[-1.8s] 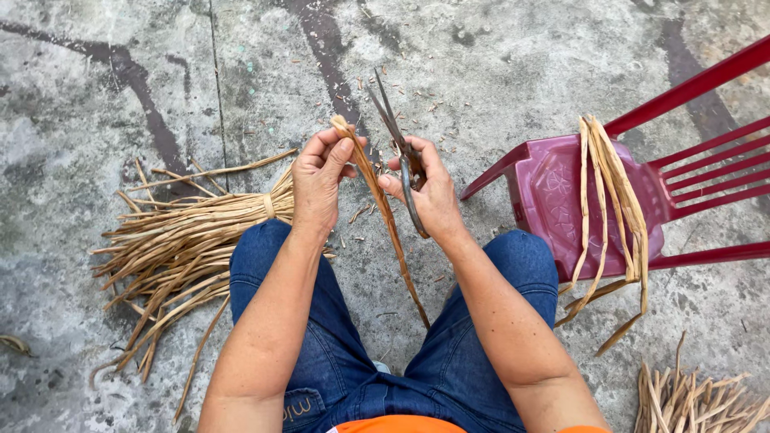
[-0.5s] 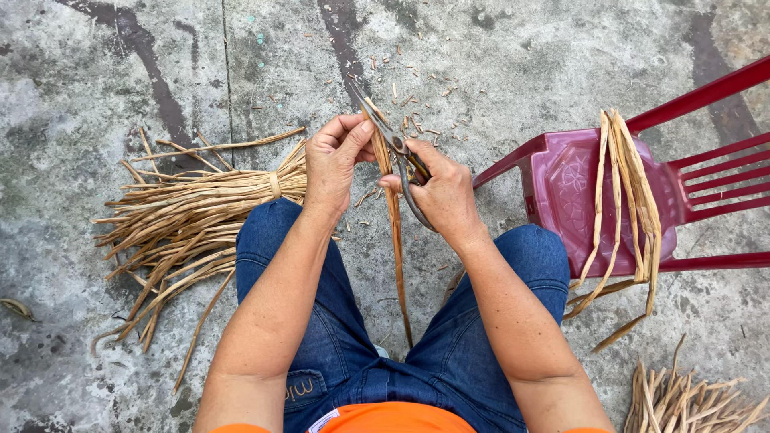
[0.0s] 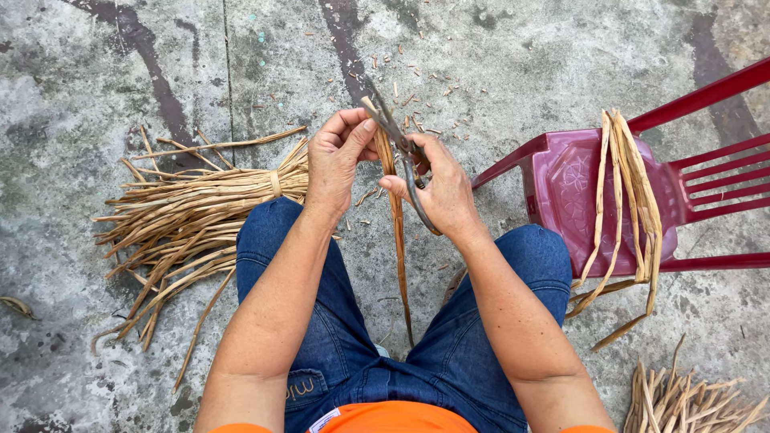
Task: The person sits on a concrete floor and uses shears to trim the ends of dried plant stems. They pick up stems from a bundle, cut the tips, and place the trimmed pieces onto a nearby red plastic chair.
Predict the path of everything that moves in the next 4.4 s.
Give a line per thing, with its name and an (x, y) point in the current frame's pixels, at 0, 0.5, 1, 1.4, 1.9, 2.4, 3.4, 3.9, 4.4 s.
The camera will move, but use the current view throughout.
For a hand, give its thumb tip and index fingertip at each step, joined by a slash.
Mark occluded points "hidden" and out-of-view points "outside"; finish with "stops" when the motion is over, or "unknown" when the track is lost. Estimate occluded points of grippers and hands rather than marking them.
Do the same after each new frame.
metal shears: (403, 149) (399, 149) (397, 151) (397, 148) (394, 148) (392, 171) (409, 161) (667, 101) outside
dried plant stem: (397, 214) (402, 218) (401, 219) (396, 219) (398, 220) (378, 178) (383, 165) (570, 125) outside
left hand: (368, 123)/(372, 120) (365, 122)/(367, 130) (362, 122)/(366, 124) (367, 127)/(371, 129) (367, 124)/(370, 127) (311, 103)/(316, 101) (298, 100)/(292, 80) (358, 121)/(363, 111) (376, 125)/(382, 116)
right hand: (380, 184)/(409, 139) (376, 187)/(409, 137) (375, 189)/(406, 143) (375, 185)/(408, 142) (375, 183)/(401, 144) (371, 190)/(379, 166) (393, 176)/(397, 156) (612, 99)/(637, 83) outside

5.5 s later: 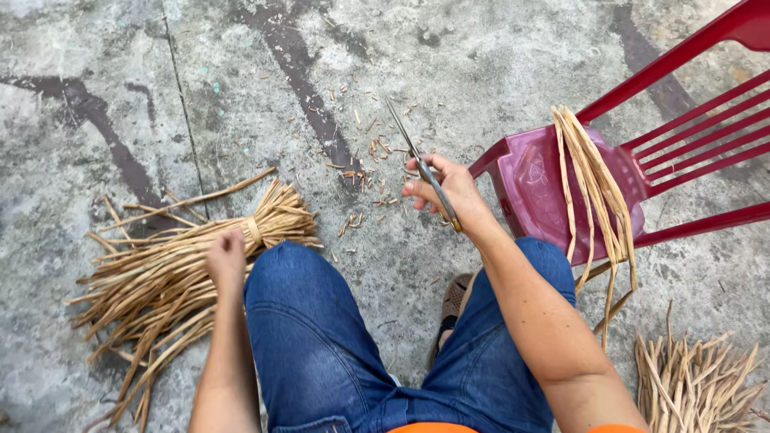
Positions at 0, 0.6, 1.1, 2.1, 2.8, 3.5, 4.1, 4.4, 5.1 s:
metal shears: (425, 171) (433, 169) (429, 169) (426, 151) (436, 157) (402, 172) stops
dried plant stem: hidden hidden (252, 281) (376, 215) (387, 220) (409, 223) stops
left hand: (243, 221)/(240, 228) (273, 269)/(264, 265) (270, 275)/(267, 269) (384, 164)/(389, 144) (384, 155)/(388, 143) (365, 152)/(367, 140) (366, 151)/(369, 147) stops
right hand: (408, 181)/(410, 163) (415, 186)/(418, 169) (411, 187)/(416, 168) (407, 172)/(411, 148) (412, 172)/(419, 144) (383, 209)/(407, 160) (382, 213)/(408, 165) (382, 215)/(406, 168) (379, 209)/(403, 165)

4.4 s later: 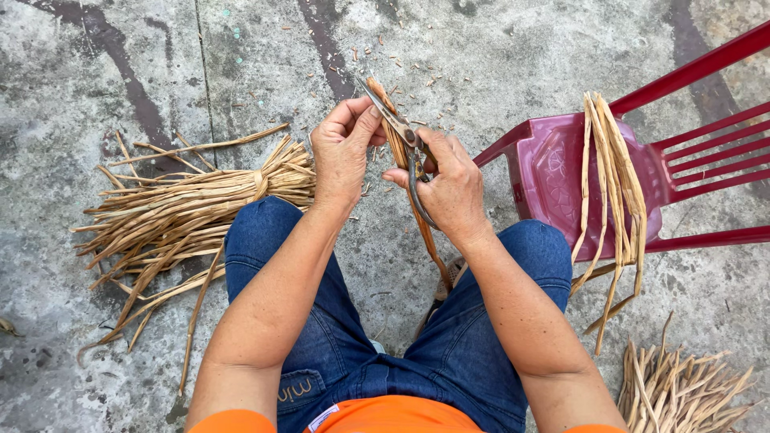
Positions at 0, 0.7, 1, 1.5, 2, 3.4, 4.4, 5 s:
metal shears: (409, 141) (409, 139) (407, 139) (410, 138) (404, 137) (397, 140) (399, 139) (390, 166)
dried plant stem: (411, 192) (409, 196) (406, 198) (393, 176) (405, 194) (410, 202) (406, 201) (366, 155)
left hand: (375, 108)/(380, 103) (379, 112)/(385, 106) (379, 112)/(384, 106) (370, 109)/(370, 105) (369, 110)/(369, 101) (360, 109)/(365, 110) (366, 115)/(370, 114) (291, 86)/(297, 84)
right hand: (385, 179)/(417, 133) (383, 172)/(414, 129) (385, 171)/(410, 135) (384, 173)/(413, 127) (381, 170)/(413, 122) (377, 176)/(406, 129) (377, 172)/(405, 128) (375, 183)/(386, 155)

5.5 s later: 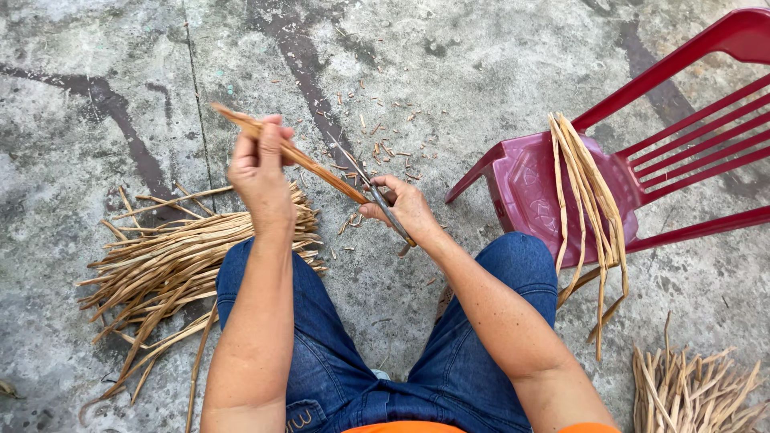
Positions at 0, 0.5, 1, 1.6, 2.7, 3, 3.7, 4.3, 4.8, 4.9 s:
metal shears: (377, 196) (526, 126) (569, 167) (605, 200) hidden hidden hidden (480, 201) (491, 109) (498, 114)
dried plant stem: (337, 183) (490, 140) hidden hidden hidden hidden hidden hidden hidden hidden
dried plant stem: hidden hidden hidden hidden hidden hidden (218, 312) (235, 237) (383, 175) (395, 187)
left hand: (271, 127)/(276, 119) (295, 130)/(292, 116) (316, 137)/(319, 127) (334, 145)/(337, 137) (275, 133)/(278, 121) (208, 157)/(210, 150) (266, 276)/(259, 270) (240, 197)/(241, 191) (391, 176)/(397, 163) (406, 184)/(409, 171)
right hand: (365, 213)/(372, 187) (499, 131)/(506, 117) unknown

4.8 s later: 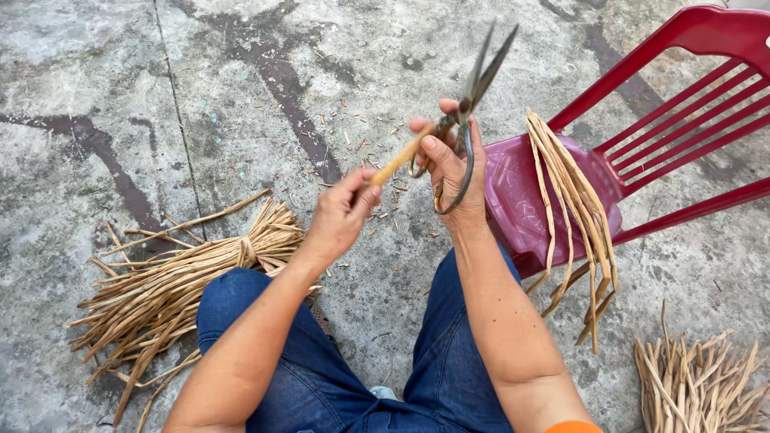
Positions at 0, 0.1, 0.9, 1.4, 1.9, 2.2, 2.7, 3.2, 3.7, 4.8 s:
metal shears: (464, 118) (472, 122) (443, 136) (424, 151) (414, 149) (413, 152) (413, 152) (404, 160) (382, 169) (375, 175)
dried plant stem: (367, 190) (379, 200) (394, 213) (386, 214) (370, 228) (373, 224) (369, 225) (378, 230) stops
left hand: (375, 190)/(380, 176) (390, 196)/(392, 184) (409, 175)/(403, 154) (371, 155)/(375, 133) (351, 149)/(357, 136) (349, 149)/(353, 139) (347, 147)/(352, 140) (352, 149)/(355, 142) (344, 148)/(345, 142) (343, 147)/(347, 153)
right hand: (427, 140)/(445, 106) (432, 141)/(449, 113) (412, 162)/(425, 132) (399, 166)/(411, 135) (389, 176)/(409, 136) (390, 174)/(407, 136) (391, 176)/(407, 137) (382, 186)/(399, 143) (364, 206)/(381, 154) (357, 212)/(378, 160)

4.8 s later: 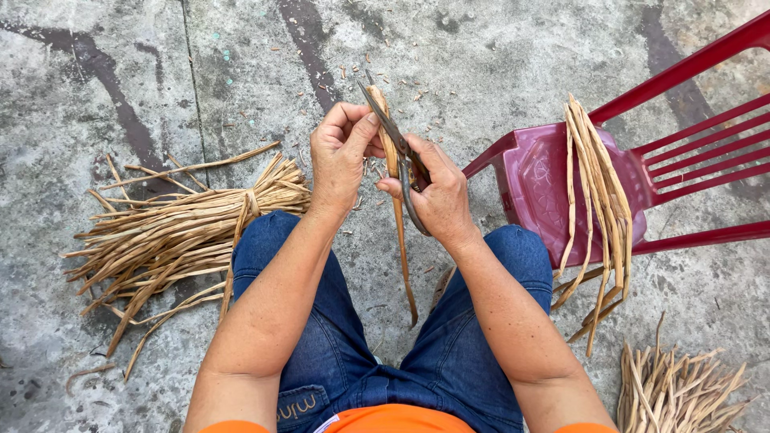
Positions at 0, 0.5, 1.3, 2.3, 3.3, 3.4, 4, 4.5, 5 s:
dried plant stem: (398, 209) (398, 213) (405, 208) (402, 221) (403, 222) (404, 221) (404, 223) (403, 225) (398, 210)
left hand: (372, 113)/(374, 120) (369, 112)/(370, 118) (383, 122)/(384, 126) (383, 123)/(392, 114) (372, 118)/(375, 123) (374, 119)/(378, 125) (374, 122)/(375, 128) (377, 123)/(380, 131) (371, 116)/(374, 119)
right hand: (376, 187)/(407, 133) (375, 192)/(404, 137) (382, 183)/(410, 133) (398, 179)/(396, 154) (382, 186)/(412, 133) (382, 185)/(413, 133) (378, 189)/(412, 133) (380, 188)/(412, 135) (388, 176)/(403, 141)

